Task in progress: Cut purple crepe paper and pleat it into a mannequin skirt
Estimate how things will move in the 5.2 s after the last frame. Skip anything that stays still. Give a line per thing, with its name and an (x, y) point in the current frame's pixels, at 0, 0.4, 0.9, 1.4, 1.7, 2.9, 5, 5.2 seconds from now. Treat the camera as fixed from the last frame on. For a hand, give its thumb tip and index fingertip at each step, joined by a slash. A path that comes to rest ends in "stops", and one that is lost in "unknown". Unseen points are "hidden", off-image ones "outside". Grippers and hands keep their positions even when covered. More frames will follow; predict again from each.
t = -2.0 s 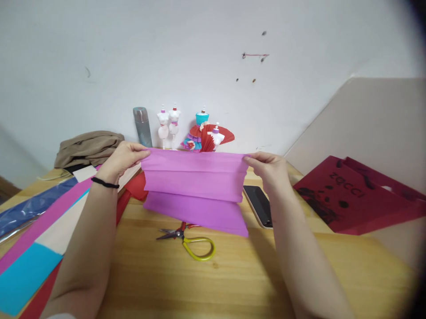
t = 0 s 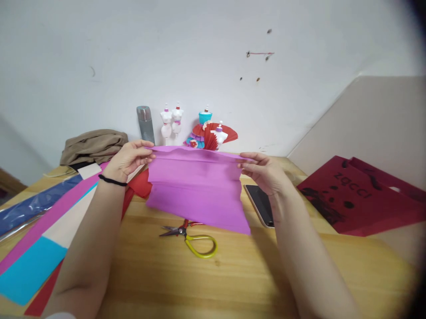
purple crepe paper sheet: (197, 185) (197, 187) (193, 195) (192, 203) (194, 204) (202, 191) (236, 206) (223, 198)
left hand: (153, 153)/(153, 146) (151, 152)/(149, 148) (130, 157)/(131, 157) (157, 186)/(151, 188) (169, 190)/(168, 191) (184, 176)/(172, 180) unknown
right hand: (239, 165)/(241, 157) (240, 160)/(244, 163) (236, 167)/(235, 170) (222, 198)/(211, 188) (222, 198)/(211, 190) (228, 175)/(221, 155) (270, 206)/(263, 200) (258, 188)/(252, 184)

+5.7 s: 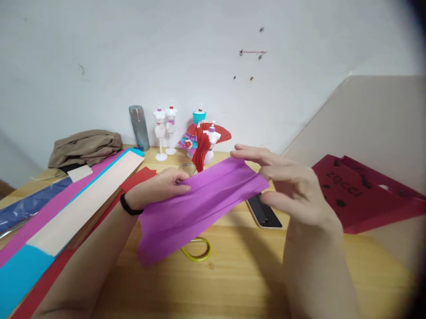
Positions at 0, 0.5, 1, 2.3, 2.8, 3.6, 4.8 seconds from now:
purple crepe paper sheet: (198, 204) (196, 204) (198, 184) (196, 173) (196, 173) (197, 173) (200, 173)
left hand: (192, 188)/(186, 196) (182, 182)/(175, 187) (150, 162)/(148, 161) (152, 138)/(151, 143) (146, 135)/(141, 141) (151, 139)/(149, 137) (158, 152)/(155, 139)
right hand: (256, 194)/(254, 198) (220, 171)/(220, 169) (240, 159)/(243, 156) (256, 144)/(255, 148) (257, 142)/(258, 152) (260, 143)/(259, 153) (247, 152)/(253, 148)

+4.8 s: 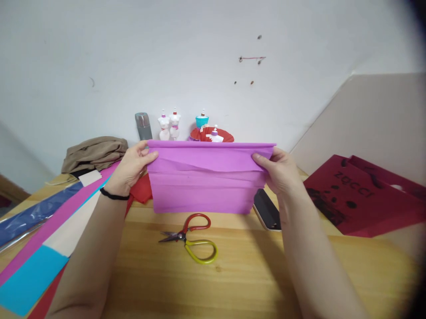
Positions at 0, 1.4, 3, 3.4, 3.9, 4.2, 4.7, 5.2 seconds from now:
purple crepe paper sheet: (205, 175) (195, 187) (194, 173) (197, 179) (205, 210) (201, 210) (197, 190) (190, 178)
left hand: (164, 157)/(162, 144) (141, 156)/(135, 140) unknown
right hand: (250, 155)/(257, 151) (263, 170)/(264, 151) (261, 149)/(262, 157) (268, 147)/(260, 150) (237, 169)/(230, 172) (238, 167)/(229, 167) (226, 199)/(216, 173) (222, 192)/(220, 193)

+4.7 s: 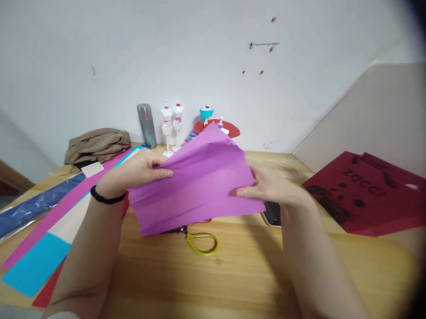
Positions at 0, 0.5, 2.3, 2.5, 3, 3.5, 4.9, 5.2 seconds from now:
purple crepe paper sheet: (200, 183) (193, 171) (207, 188) (206, 183) (218, 156) (215, 159) (208, 166) (207, 167)
left hand: (175, 173)/(159, 180) (159, 154)/(155, 164) (208, 170)/(214, 175) unknown
right hand: (230, 193)/(220, 167) (225, 186)/(224, 187) (220, 166)/(226, 176) (221, 164)/(227, 171) (240, 156)/(240, 161) (231, 160)/(234, 165) (212, 170)/(211, 165) (211, 171)/(211, 166)

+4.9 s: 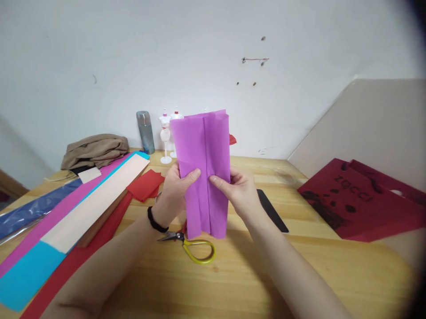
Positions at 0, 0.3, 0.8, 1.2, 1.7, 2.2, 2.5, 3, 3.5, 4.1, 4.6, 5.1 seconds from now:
purple crepe paper sheet: (204, 173) (204, 174) (205, 173) (205, 172) (205, 172) (190, 161) (197, 175) (202, 177) (206, 180) (193, 181) (199, 183) (206, 177)
left hand: (202, 168)/(196, 160) (204, 170)/(200, 164) (204, 171)/(200, 166) (204, 172)/(199, 166) (206, 173)/(199, 165) (193, 160)/(185, 149) (201, 170)/(193, 163) (208, 173)/(199, 164) (201, 176)/(201, 175) (187, 186)/(193, 173) (202, 183)/(209, 172) (208, 183)/(210, 180)
right hand: (208, 177)/(208, 171) (208, 178)/(207, 173) (211, 174)/(208, 173) (212, 175)/(210, 172) (213, 177)/(210, 173) (202, 189)/(202, 178) (204, 186)/(200, 175) (203, 184)/(203, 180) (209, 180)/(208, 174) (197, 205)/(194, 204) (203, 186)/(200, 172) (202, 182)/(204, 171)

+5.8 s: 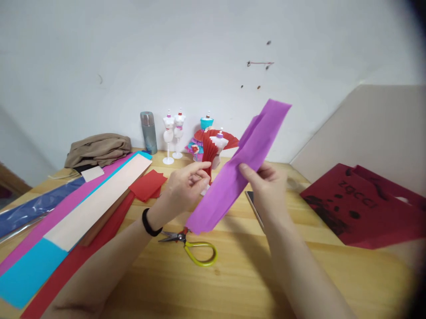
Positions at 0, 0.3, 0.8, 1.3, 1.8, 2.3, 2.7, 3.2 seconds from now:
purple crepe paper sheet: (240, 167) (249, 163) (241, 166) (240, 173) (192, 189) (142, 197) (141, 201) (138, 203)
left hand: (209, 181)/(213, 167) (206, 178)/(209, 176) (206, 183)/(208, 187) (204, 178)/(204, 174) (202, 184)/(204, 178) (155, 182)/(148, 183) (148, 185)/(145, 186) (144, 187)/(145, 184)
right hand: (237, 165)/(238, 165) (249, 159)/(251, 157) (244, 165)/(244, 169) (238, 168)/(239, 166) (207, 185)/(202, 179) (198, 197)/(196, 196) (198, 202)/(194, 202) (197, 204)/(193, 206)

